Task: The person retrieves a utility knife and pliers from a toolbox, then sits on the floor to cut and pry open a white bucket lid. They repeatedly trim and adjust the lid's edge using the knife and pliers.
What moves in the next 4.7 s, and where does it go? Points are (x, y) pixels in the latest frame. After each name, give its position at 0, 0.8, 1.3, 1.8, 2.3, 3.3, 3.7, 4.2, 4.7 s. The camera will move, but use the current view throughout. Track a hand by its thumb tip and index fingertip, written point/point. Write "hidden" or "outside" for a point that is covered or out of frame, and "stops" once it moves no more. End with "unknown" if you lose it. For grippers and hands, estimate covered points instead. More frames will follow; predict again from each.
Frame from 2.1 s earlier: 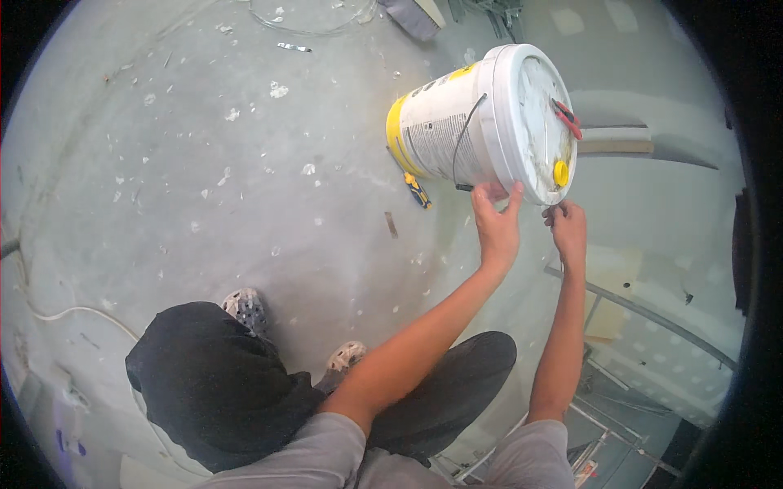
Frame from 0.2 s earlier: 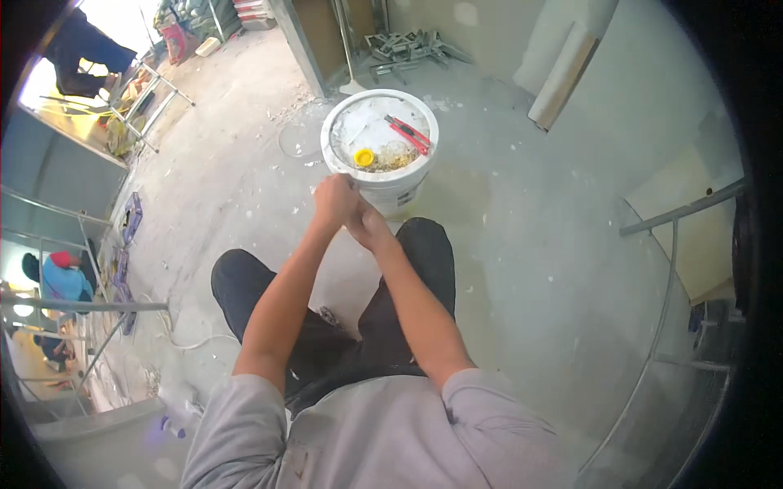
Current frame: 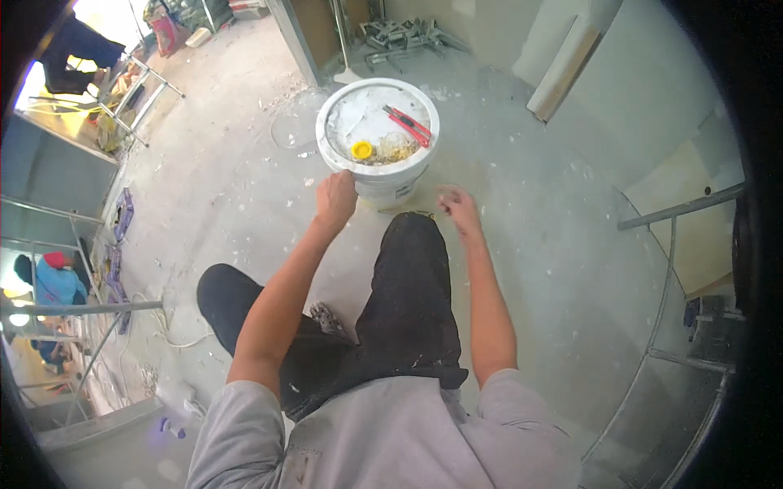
loose metal cutter blade: hidden (411, 236) (466, 195) (382, 177) (377, 175) (372, 174) (371, 178) stops
white plastic lid seal strip: (352, 177) (357, 184) (364, 184) (373, 178) (374, 177) (368, 175) (374, 175) stops
left hand: (349, 180)/(345, 185) (349, 177)/(352, 190) (360, 182)/(361, 189) (369, 177)/(372, 185) (371, 176)/(375, 184) (367, 172)/(369, 182) (372, 175)/(374, 183) stops
right hand: (433, 202)/(428, 197) (412, 235)/(417, 232) (455, 202)/(455, 196) (394, 187)/(382, 176) (390, 186)/(380, 178) (389, 176)/(382, 167) (392, 184)/(376, 174) stops

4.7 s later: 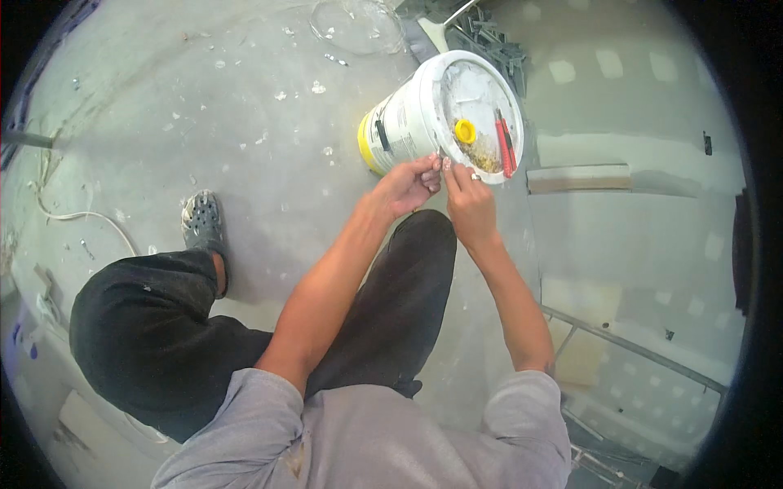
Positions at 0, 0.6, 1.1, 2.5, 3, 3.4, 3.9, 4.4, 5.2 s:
loose metal cutter blade: (443, 160) (440, 154) (442, 153) (496, 150) stops
white plastic lid seal strip: (438, 156) (435, 154) (437, 152) (406, 129) (417, 151) (414, 145) (412, 142) (410, 140) (398, 152)
left hand: (434, 153)/(435, 162) (434, 154)/(433, 165) (433, 151)/(435, 162) (408, 123)/(394, 113) (424, 142)/(401, 130) (421, 140)/(409, 140) (423, 146)/(417, 136) (409, 138)/(396, 131) (428, 149)/(417, 139)
right hand: (452, 184)/(448, 162) (448, 180)/(447, 162) (449, 177)/(448, 161) (417, 135)/(420, 133) (420, 148)/(422, 143) (411, 139)/(410, 146) (400, 148)/(396, 130) (419, 149)/(406, 137) (412, 143)/(407, 128)

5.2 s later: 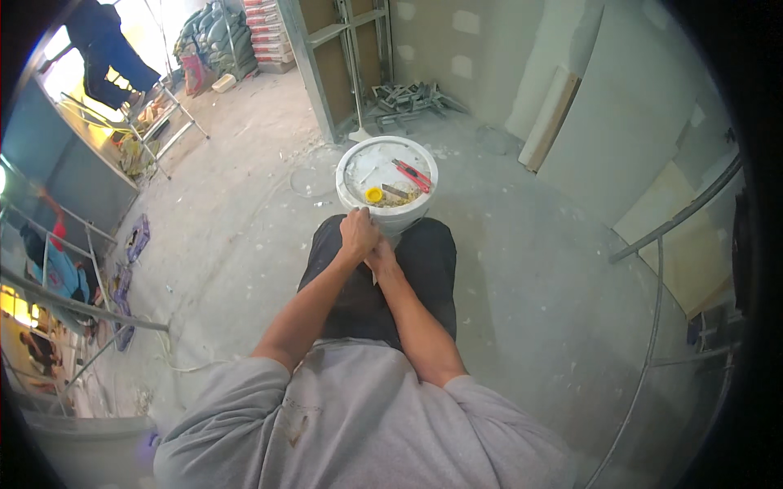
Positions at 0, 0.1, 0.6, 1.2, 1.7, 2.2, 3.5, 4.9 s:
loose metal cutter blade: (395, 191) (395, 191) (395, 191) (390, 185) (373, 220) (371, 224) (401, 186) (401, 186)
white plastic lid seal strip: (362, 236) (363, 237) (364, 244) (365, 223) (374, 223) (376, 227) (361, 227) (368, 230)
left hand: (373, 220)/(365, 220) (368, 220)/(361, 218) (358, 229)/(352, 230) (364, 221)/(362, 223) (370, 222)/(373, 227) (372, 223)/(376, 229) (347, 221)/(343, 220) (364, 227)/(357, 228)
right hand: (370, 223)/(360, 218) (367, 223)/(357, 218) (362, 244)/(359, 247) (400, 189)/(401, 189) (391, 223)/(387, 216) (383, 232)/(380, 225) (365, 222)/(356, 224) (370, 232)/(357, 229)

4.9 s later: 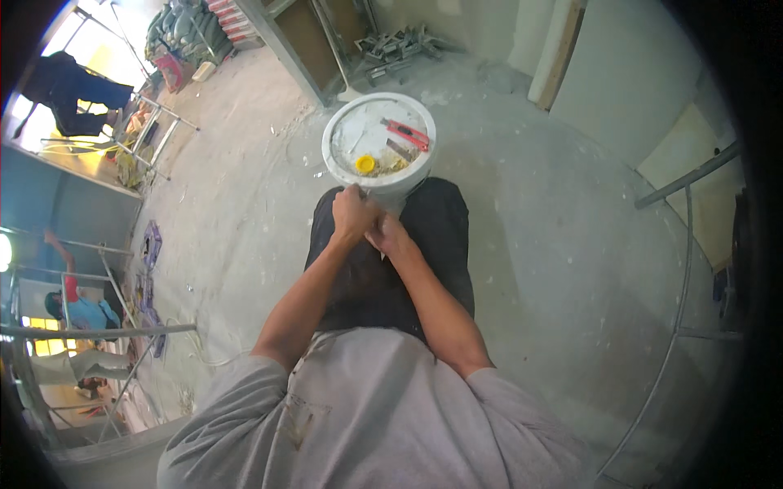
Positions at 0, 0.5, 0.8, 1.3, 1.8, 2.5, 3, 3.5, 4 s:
red utility knife: (406, 134) (406, 134) (406, 134) (406, 134) (406, 134) (406, 134) (406, 134) (406, 134) (380, 128)
left hand: (364, 200)/(357, 201) (357, 204)/(350, 205) (349, 191)/(341, 194) (366, 194)/(357, 198) (365, 195)/(360, 198) (360, 187)/(365, 193) (358, 185)/(363, 190) (363, 187)/(369, 191) (366, 187)/(374, 193)
right hand: (372, 203)/(358, 202) (370, 194)/(361, 192) (365, 197)/(358, 193) (366, 193)/(356, 191) (364, 207)/(358, 210) (416, 186)/(417, 176) (397, 182)/(398, 174) (364, 154)/(365, 142) (394, 134)/(388, 126)

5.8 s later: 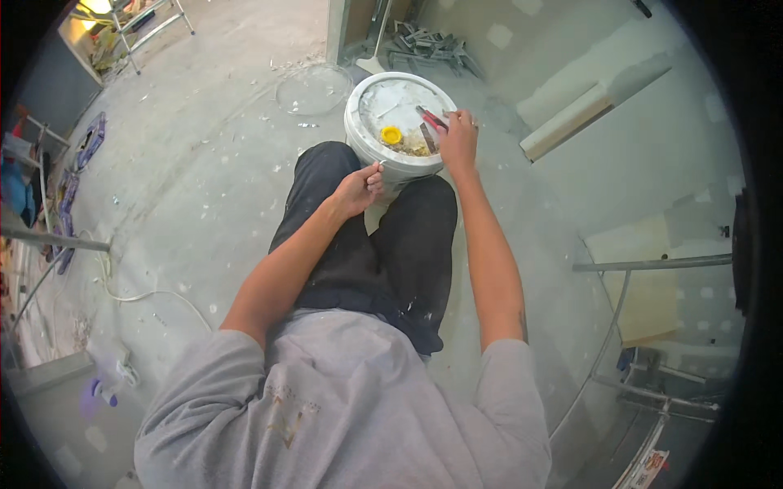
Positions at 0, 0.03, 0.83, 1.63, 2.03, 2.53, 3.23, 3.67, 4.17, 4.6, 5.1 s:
loose metal cutter blade: (428, 138) (428, 138) (413, 163) (390, 170) (390, 173) (389, 171) (390, 170) (432, 133) (440, 138) stops
white plastic lid seal strip: (380, 165) (380, 167) (382, 165) (380, 168) (375, 168) (373, 169) (370, 165) (367, 156) (374, 163) (359, 158) hidden
left hand: (376, 159)/(380, 168) (376, 161)/(380, 169) (377, 162)/(382, 170) (376, 165)/(380, 174) (385, 166)/(387, 171) (382, 165)/(387, 170) (381, 169)/(383, 172) (373, 166)/(364, 170) (363, 169)/(361, 166) (361, 170)/(350, 168) (352, 135)/(350, 145)
right hand: (440, 126)/(442, 115) (437, 130)/(440, 121) (416, 174)/(419, 173) (394, 171)/(392, 175) (394, 172)/(390, 176) (391, 169)/(391, 176) (395, 169)/(394, 178) (436, 136)/(442, 136) (372, 162)/(365, 161) (362, 157)/(354, 150) (347, 136)/(348, 142)

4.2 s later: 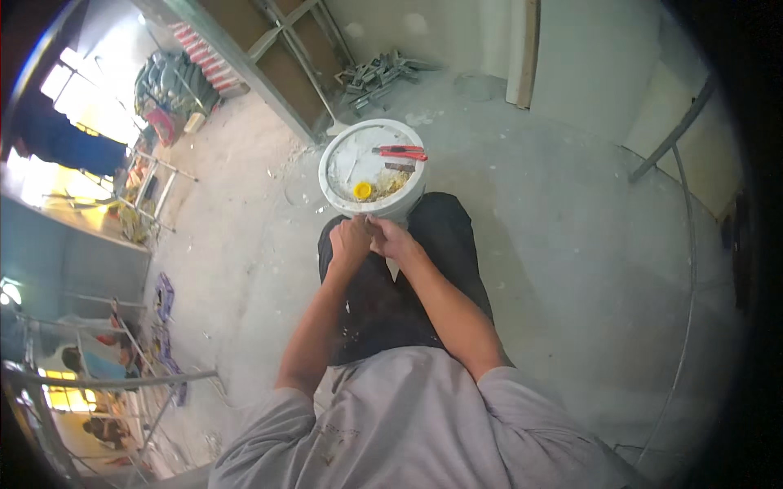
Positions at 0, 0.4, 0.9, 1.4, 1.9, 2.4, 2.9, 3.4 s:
left hand: (360, 229)/(357, 228) (355, 233)/(349, 235) (339, 206)/(342, 214) (347, 207)/(344, 205) (353, 210)/(349, 206) (356, 223)/(353, 226) (354, 231)/(351, 237) (368, 226)/(364, 229)
right hand: (363, 219)/(357, 222) (355, 219)/(346, 217) (338, 208)/(341, 213) (336, 213)/(334, 220) (346, 211)/(337, 212) (361, 231)/(354, 238) (357, 222)/(346, 223) (359, 217)/(355, 218)

